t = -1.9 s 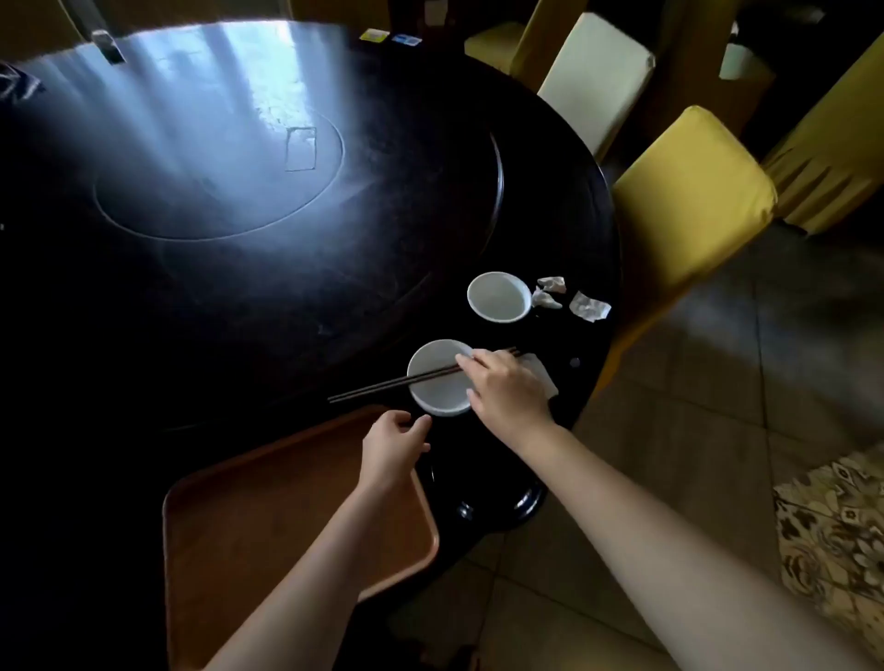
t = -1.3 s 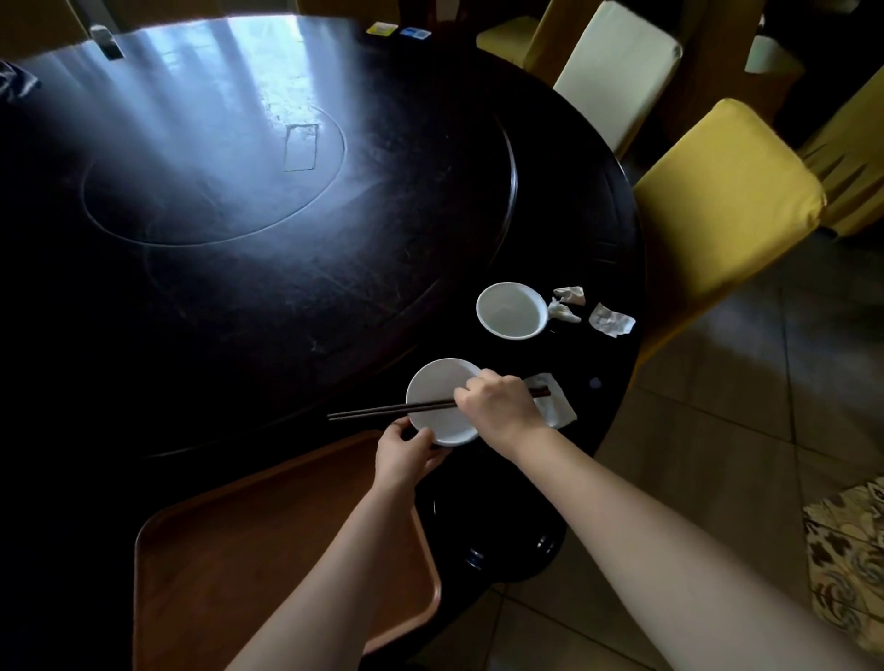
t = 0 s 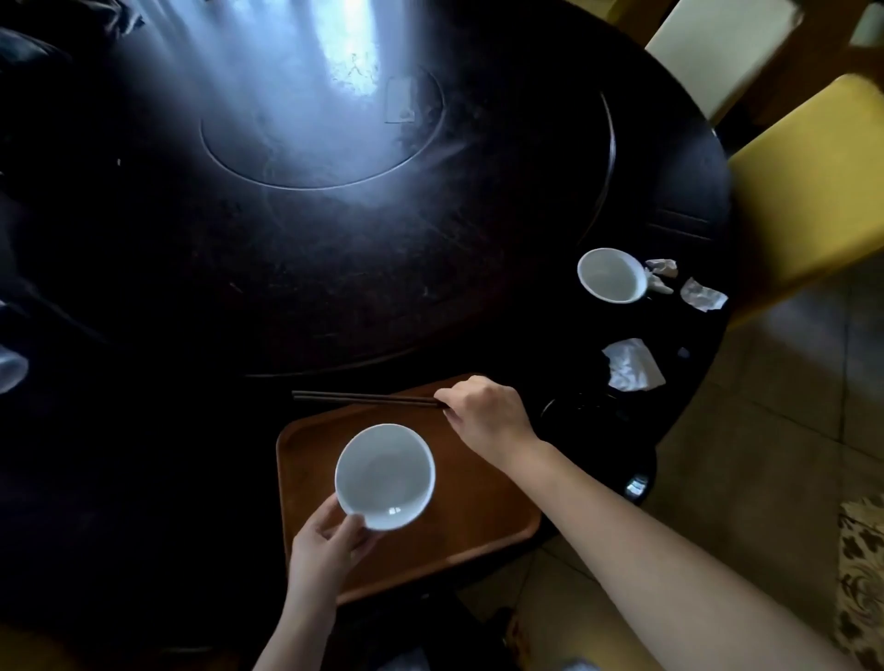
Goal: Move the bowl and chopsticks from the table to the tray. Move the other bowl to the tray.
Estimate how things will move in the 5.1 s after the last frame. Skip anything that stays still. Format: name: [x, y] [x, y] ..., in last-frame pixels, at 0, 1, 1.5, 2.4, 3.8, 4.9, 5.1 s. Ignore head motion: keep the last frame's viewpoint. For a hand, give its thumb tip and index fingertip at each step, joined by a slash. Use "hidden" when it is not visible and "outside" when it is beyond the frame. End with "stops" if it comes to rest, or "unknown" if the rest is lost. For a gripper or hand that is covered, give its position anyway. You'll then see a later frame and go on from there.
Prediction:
white bowl: [385, 476] [348, 453] [348, 445] [333, 450] stops
black bowl with white interior: [612, 277] [612, 277] [612, 277] [612, 277] [615, 286] [540, 355] [495, 398]
black saucer: [597, 454] [597, 454] [597, 454] [597, 454] [514, 432] [449, 439] [443, 448]
left hand: [363, 517]/[356, 487] [325, 489]/[323, 463] [324, 478]/[319, 454] [382, 489]/[398, 491] [470, 462]/[477, 455] [431, 488]/[412, 491] [426, 481]/[414, 480]
right hand: [454, 412]/[448, 409] [454, 421]/[451, 378] [436, 428]/[446, 384] [471, 415]/[473, 394] [625, 329]/[628, 318] [564, 395]/[560, 384] [523, 429]/[518, 427]

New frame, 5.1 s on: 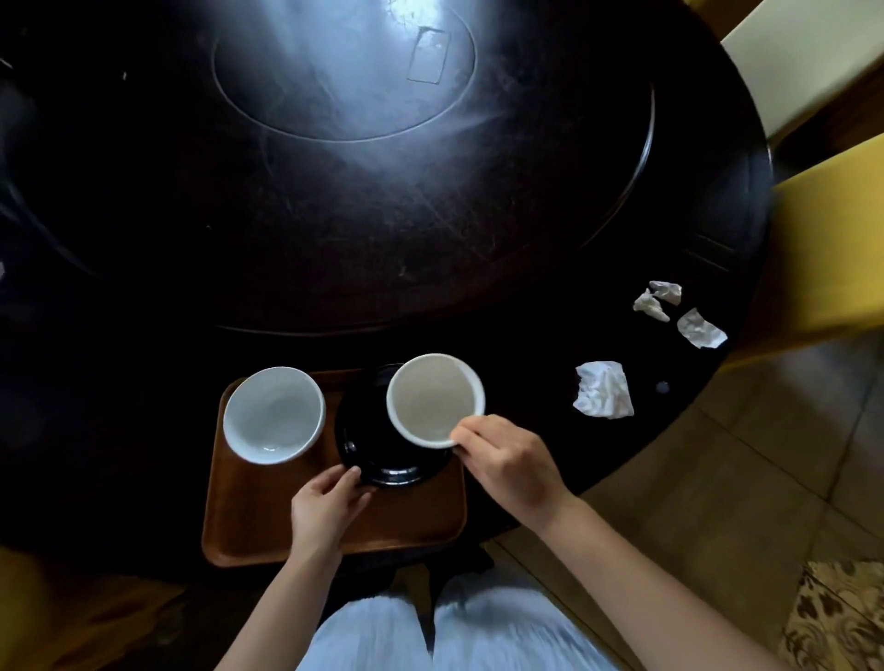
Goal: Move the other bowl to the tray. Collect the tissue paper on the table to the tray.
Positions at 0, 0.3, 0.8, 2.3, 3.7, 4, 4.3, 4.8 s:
black bowl with white interior: [435, 401] [392, 416] [386, 422] stops
white tissue: [604, 390] [604, 390] [604, 390] [615, 393] [580, 371] [577, 371] [571, 371] [557, 382]
bunch of crumpled paper scraps: [678, 314] [678, 314] [678, 314] [678, 314] [663, 311] [643, 310] stops
left hand: [359, 467]/[351, 461] [346, 457]/[341, 452] [352, 471]/[349, 462] [606, 391]/[603, 372] [574, 365]/[570, 360] [572, 367]/[570, 360] [565, 367]/[565, 361] [552, 374]/[552, 369]
right hand: [459, 438]/[456, 434] [426, 446]/[419, 447] [439, 453]/[413, 443] [615, 395]/[611, 377] [676, 319]/[677, 314] [655, 310]/[651, 309] [667, 328]/[655, 302] [658, 321]/[658, 314]

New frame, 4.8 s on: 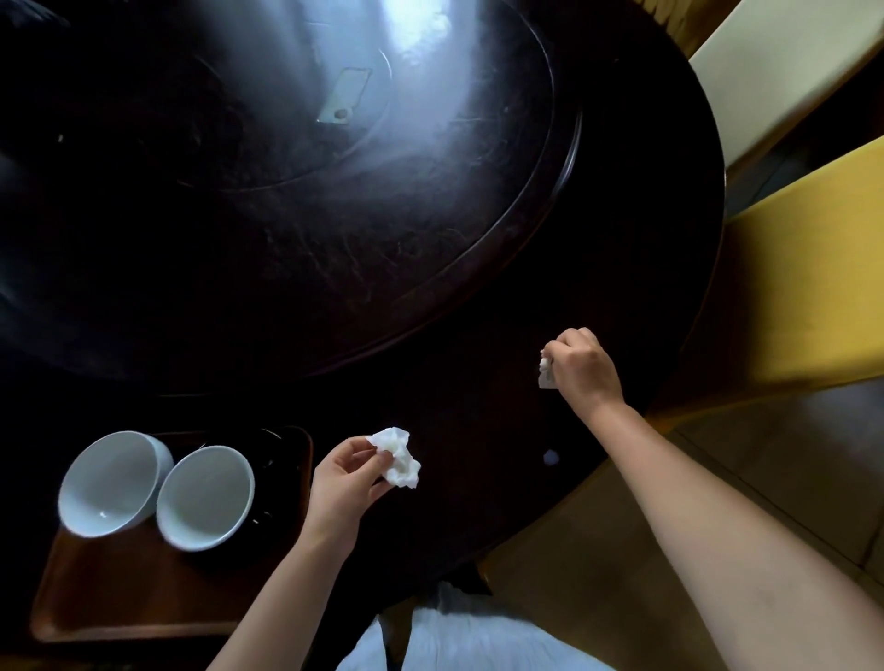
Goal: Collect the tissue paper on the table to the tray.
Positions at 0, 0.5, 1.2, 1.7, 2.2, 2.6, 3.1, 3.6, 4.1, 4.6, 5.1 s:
white tissue: [395, 458] [391, 476] [236, 526] [120, 601] [141, 588] [134, 577] [131, 566] [134, 584] [203, 608] [562, 476] [563, 402]
bunch of crumpled paper scraps: [547, 369] [543, 378] [317, 520] [222, 605] [237, 599] [250, 598] stops
left hand: [388, 450]/[391, 443] [384, 472]/[386, 463] [222, 519]/[220, 504] [93, 606]/[110, 587] [115, 615]/[146, 567] [100, 642]/[122, 565] [114, 645]/[134, 565] [113, 645]/[132, 565] [125, 661]/[158, 597] [395, 529]/[386, 473] [404, 517]/[390, 467]
right hand: [558, 377]/[556, 369] [558, 383]/[548, 376] [328, 520]/[325, 513] [233, 618]/[225, 599] [225, 621]/[253, 572] [129, 659]/[133, 608] [113, 608]/[130, 593] [135, 602]/[135, 604] [207, 635]/[209, 618] [574, 497]/[572, 487] [583, 408]/[574, 384]

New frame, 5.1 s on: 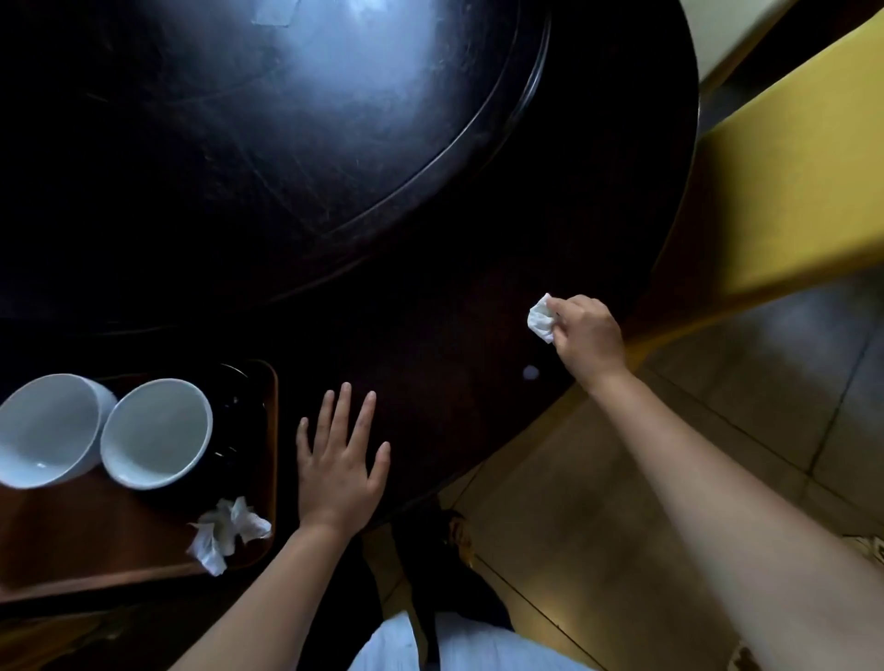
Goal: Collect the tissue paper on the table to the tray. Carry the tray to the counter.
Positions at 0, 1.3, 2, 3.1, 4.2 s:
white tissue: [541, 318] [473, 485] [343, 525] [88, 516] [86, 518]
left hand: [383, 443]/[365, 394] [385, 444]/[366, 394] [333, 546]/[339, 520] [80, 591]/[116, 528] outside
right hand: [562, 321]/[552, 298] [487, 492]/[471, 472] [343, 538]/[342, 526] [247, 562]/[269, 522] [273, 468]/[279, 457]

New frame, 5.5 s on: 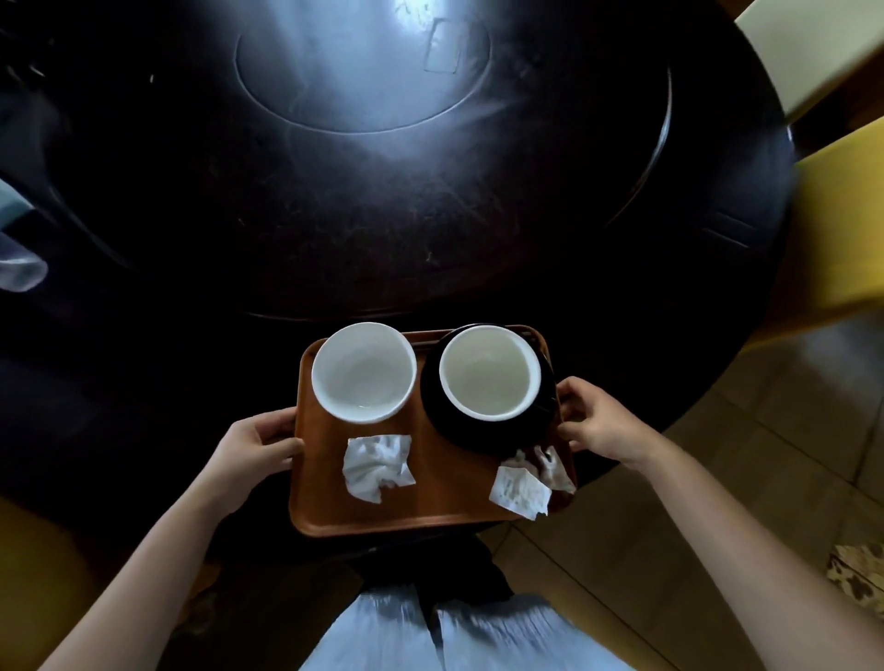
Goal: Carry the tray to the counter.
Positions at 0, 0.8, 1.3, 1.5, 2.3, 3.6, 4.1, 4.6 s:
white bowl: [363, 372] [478, 382] [684, 598] outside outside hidden hidden hidden
black bowl with white interior: [489, 375] [616, 471] outside outside outside hidden hidden hidden
black saucer: [489, 404] [588, 497] outside outside outside hidden hidden hidden
brown tray: [430, 429] [505, 491] outside outside outside hidden hidden hidden
white tissue: [377, 465] [432, 479] [553, 643] outside outside outside hidden hidden
bunch of crumpled paper scraps: [530, 483] [583, 612] outside outside outside outside hidden hidden
left hand: [305, 442]/[316, 408] [381, 416]/[410, 389] [532, 558]/[574, 543] [607, 631]/[664, 655] outside unknown
right hand: [551, 426]/[546, 402] [650, 582]/[663, 554] outside outside outside unknown

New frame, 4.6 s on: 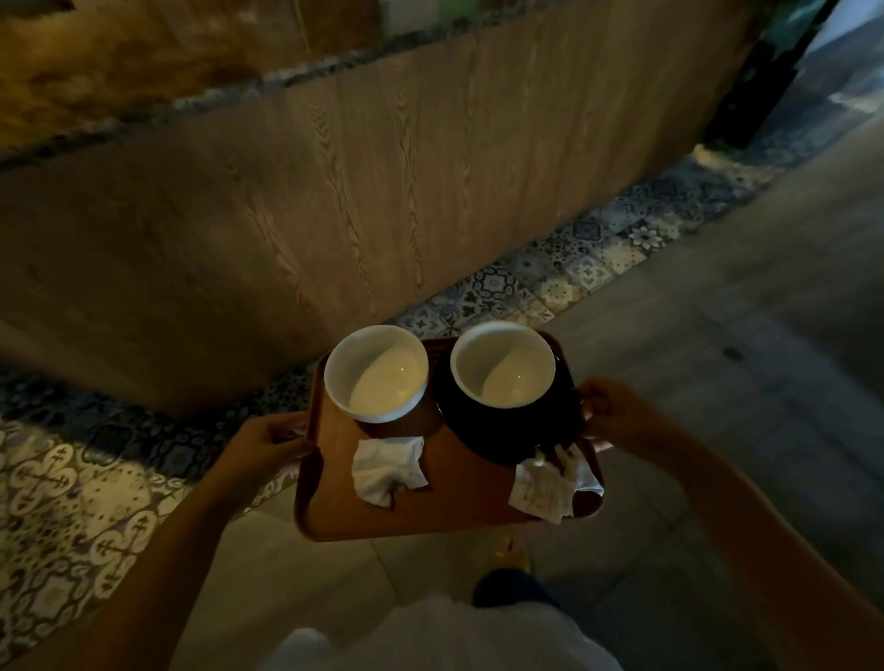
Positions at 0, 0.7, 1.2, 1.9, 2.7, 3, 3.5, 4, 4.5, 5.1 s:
white bowl: [376, 374] [459, 227] [480, 132] [521, 74] outside outside outside outside outside outside
black bowl with white interior: [503, 369] [548, 213] [556, 125] [575, 57] outside outside outside outside outside outside
black saucer: [507, 407] [556, 237] [563, 143] [585, 72] outside outside outside outside outside outside
brown tray: [446, 437] [518, 264] [529, 166] [567, 95] [503, 5] outside outside outside outside outside
white tissue: [388, 469] [484, 289] [499, 182] [552, 111] [482, 19] [464, 1] outside outside outside outside
bunch of crumpled paper scraps: [552, 483] [599, 275] [599, 174] [623, 89] [559, 4] outside outside outside outside outside
left hand: [316, 445]/[339, 428] [418, 287]/[428, 266] [445, 182]/[448, 175] [507, 120]/[511, 107] [436, 19]/[441, 3] outside outside outside outside outside
right hand: [575, 430]/[572, 407] [600, 241]/[598, 230] [600, 146]/[601, 133] [618, 64]/[606, 73] outside outside outside outside outside outside

